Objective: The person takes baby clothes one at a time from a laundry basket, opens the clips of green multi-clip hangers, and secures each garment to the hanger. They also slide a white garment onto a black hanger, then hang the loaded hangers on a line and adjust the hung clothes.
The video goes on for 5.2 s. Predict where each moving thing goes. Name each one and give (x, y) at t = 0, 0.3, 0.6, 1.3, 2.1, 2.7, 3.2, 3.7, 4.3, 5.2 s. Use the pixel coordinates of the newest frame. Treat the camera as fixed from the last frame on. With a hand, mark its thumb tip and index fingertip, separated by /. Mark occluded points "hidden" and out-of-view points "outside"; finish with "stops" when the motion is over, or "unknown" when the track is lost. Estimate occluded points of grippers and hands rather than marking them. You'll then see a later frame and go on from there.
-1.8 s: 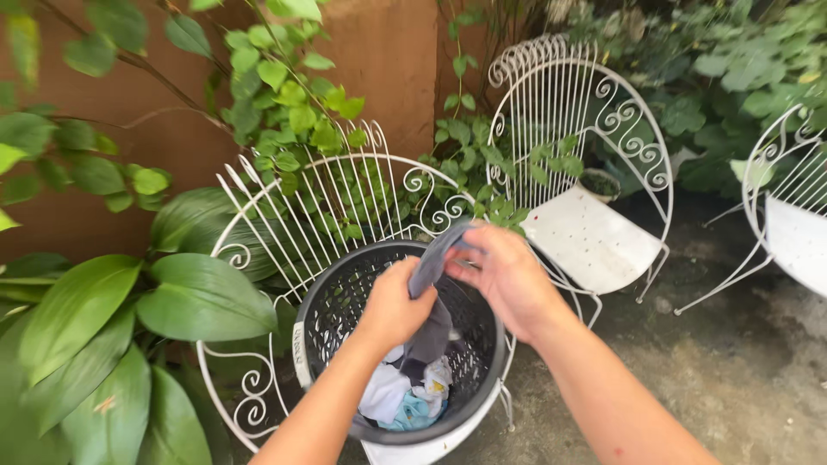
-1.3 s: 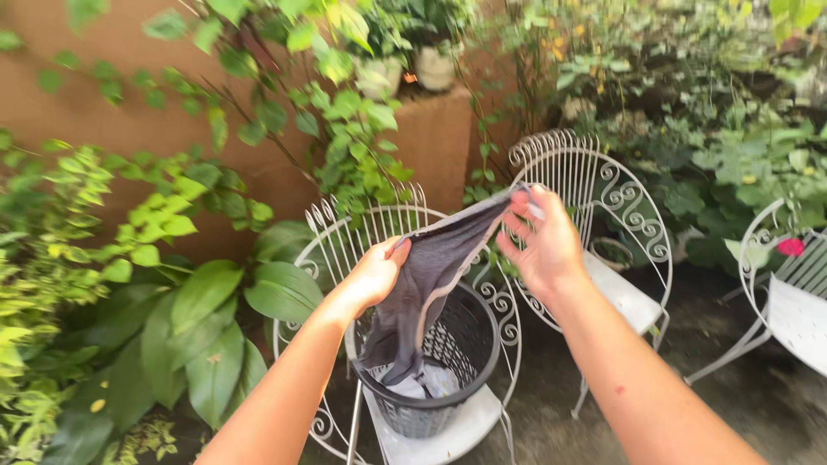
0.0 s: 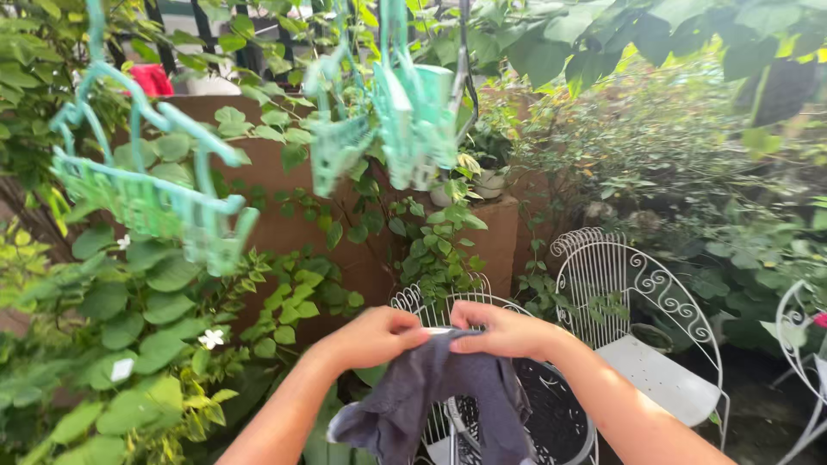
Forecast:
dark gray baby shorts: (433, 387) (354, 376) (266, 386) (142, 445) (81, 445) (47, 412) outside (24, 448) (69, 381) (202, 368)
green multi-clip hanger: (145, 181) (145, 181) (145, 181) (145, 181) (145, 181) (145, 181) (20, 123) (165, 124) (169, 135) (174, 135)
left hand: (422, 341)/(411, 349) (327, 299)/(327, 301) (268, 281)/(284, 293) (108, 303)/(128, 330) (74, 316)/(119, 323) (40, 324)/(73, 319) outside (61, 338)/(74, 313) (108, 234)/(113, 226) (202, 210)/(224, 203)
right hand: (455, 351)/(458, 335) (369, 370)/(377, 349) (320, 321)/(317, 316) (238, 429)/(258, 411) (135, 331)/(171, 341) (19, 301)/(72, 283) outside (145, 133)/(249, 128) (180, 188)/(215, 196) (177, 161)/(231, 158)

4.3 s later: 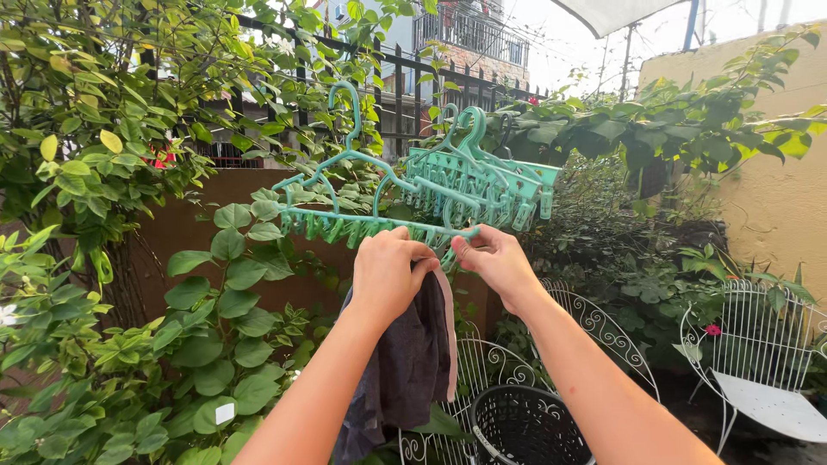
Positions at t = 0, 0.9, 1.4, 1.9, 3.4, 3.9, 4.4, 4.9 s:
dark gray baby shorts: (407, 355) (444, 354) (451, 354) (457, 355) (445, 367) (422, 357) (449, 348) (440, 347)
green multi-clip hanger: (375, 211) (368, 210) (373, 216) (381, 214) (382, 227) (379, 228) (374, 228) (388, 221)
left hand: (436, 263)/(431, 260) (447, 253)/(436, 251) (434, 270)/(418, 264) (438, 249)/(412, 252) (421, 336)/(418, 333) (408, 281)/(401, 283) (424, 275)/(419, 273) (418, 266)/(396, 257)
right hand: (456, 239)/(457, 245) (450, 225)/(451, 224) (440, 231)/(449, 238) (455, 227)/(461, 227) (418, 260)/(432, 251) (432, 257)/(434, 249) (437, 258)/(436, 250) (432, 267)/(436, 239)

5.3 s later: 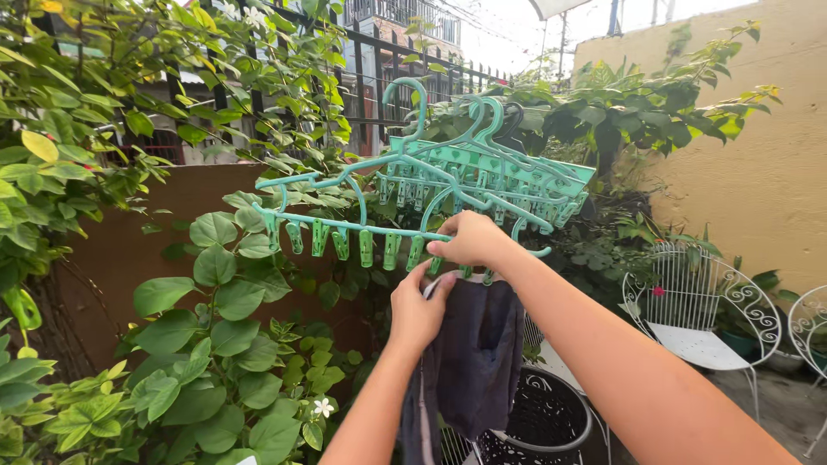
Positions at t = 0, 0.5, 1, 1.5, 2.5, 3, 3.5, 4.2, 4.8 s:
dark gray baby shorts: (468, 355) (479, 350) (502, 346) (490, 351) (464, 356) (474, 344) (483, 348) (424, 332) (446, 342)
green multi-clip hanger: (398, 220) (410, 222) (425, 220) (413, 217) (410, 222) (411, 221) (415, 221) (372, 209) (379, 212)
left hand: (447, 284)/(431, 271) (434, 271)/(428, 276) (456, 261)/(451, 264) (440, 257)/(432, 255) (417, 285)/(408, 284) (423, 276)/(415, 274) (427, 280)/(417, 272) (385, 306)/(360, 291) (393, 289)/(392, 287)
right hand: (432, 251)/(443, 237) (451, 253)/(456, 236) (464, 255)/(467, 231) (428, 252)/(445, 225) (428, 243)/(446, 247) (432, 239)/(439, 237) (435, 250)/(444, 237) (479, 254)/(499, 230) (389, 238)/(381, 214)

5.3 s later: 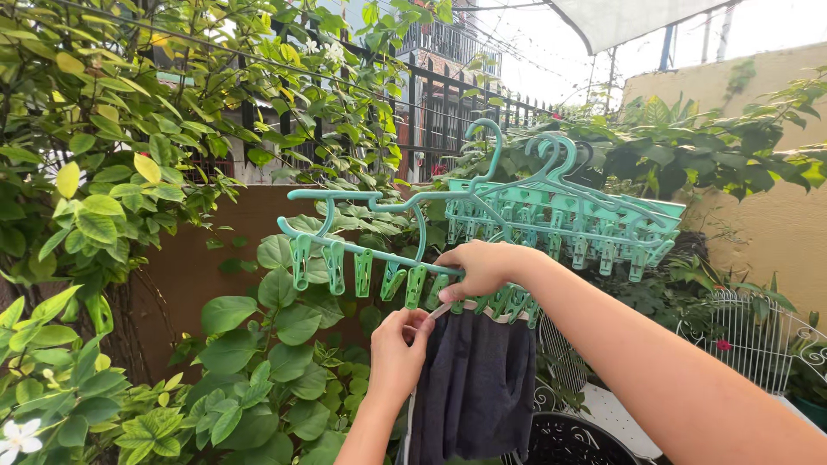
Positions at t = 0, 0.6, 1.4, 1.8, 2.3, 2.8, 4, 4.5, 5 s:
dark gray baby shorts: (472, 384) (487, 392) (529, 399) stops
green multi-clip hanger: (433, 245) (447, 253) (515, 269) stops
light blue baby tank top: hidden hidden hidden hidden hidden outside (601, 444) (700, 464) outside
left hand: (431, 321)/(425, 319) (428, 301)/(421, 302) outside outside outside outside (614, 440)/(603, 427) (685, 430)/(701, 412) (773, 429)/(749, 426)
right hand: (444, 301)/(439, 271) (447, 289)/(445, 267) (724, 441)/(713, 423) outside outside outside outside/(607, 461) outside/(706, 435) outside

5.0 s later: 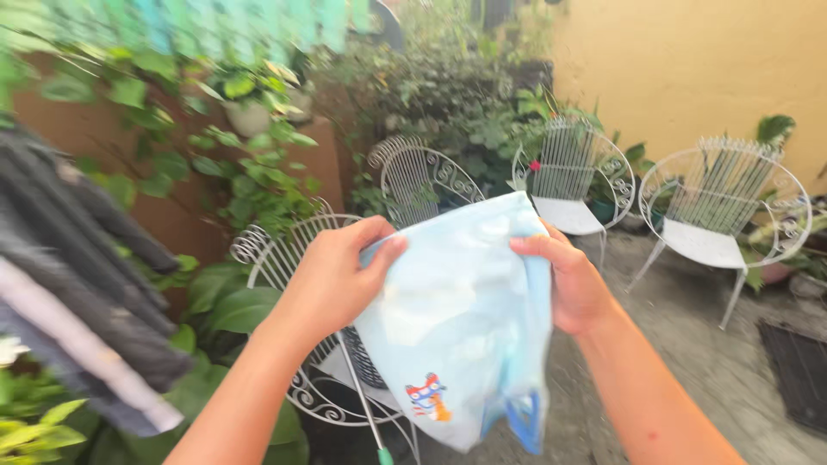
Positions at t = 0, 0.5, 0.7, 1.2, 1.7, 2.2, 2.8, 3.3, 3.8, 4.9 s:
green multi-clip hanger: outside outside outside outside outside outside outside outside (3, 28) outside
light blue baby tank top: (459, 323) (58, 442) outside hidden outside outside outside outside outside outside
left hand: (403, 242)/(392, 243) outside outside unknown
right hand: (514, 247)/(495, 223) (264, 300)/(277, 310) (50, 328)/(94, 339) outside outside outside outside/(18, 143) outside outside/(7, 14) outside

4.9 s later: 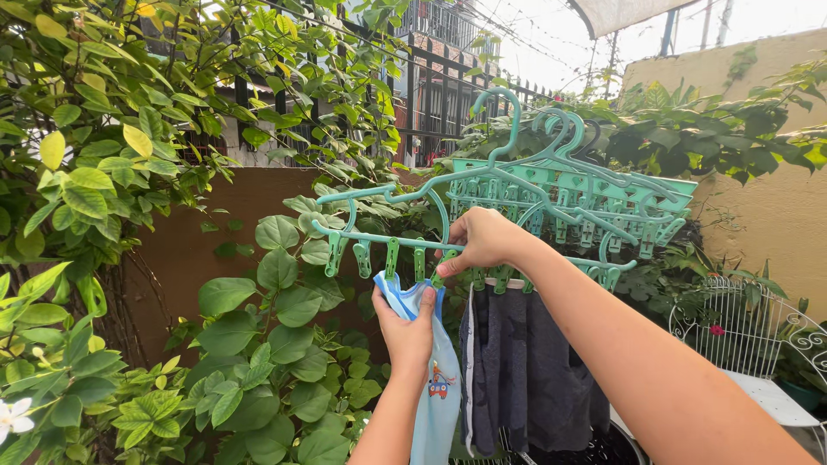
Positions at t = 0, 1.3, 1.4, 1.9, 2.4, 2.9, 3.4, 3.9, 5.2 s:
green multi-clip hanger: (476, 235) (449, 223) (449, 222) (455, 231) stops
light blue baby tank top: (433, 375) (417, 352) (413, 354) (408, 372) (407, 374) (414, 379) (404, 378) (397, 377) (387, 387)
left hand: (432, 290)/(387, 277) (407, 259)/(364, 253) (411, 262)/(363, 253) (393, 286)/(343, 277) (400, 281)/(341, 278) (407, 283)/(363, 271) (401, 280)/(354, 262) (375, 290)/(344, 272) (341, 297)/(343, 294)
right hand: (443, 278)/(445, 255) (380, 244)/(389, 217) (386, 254)/(399, 239) (410, 262)/(414, 251) (416, 270)/(420, 254) (416, 281)/(406, 245) (380, 268)/(379, 244) (391, 264)/(402, 255) (358, 276)/(371, 263)

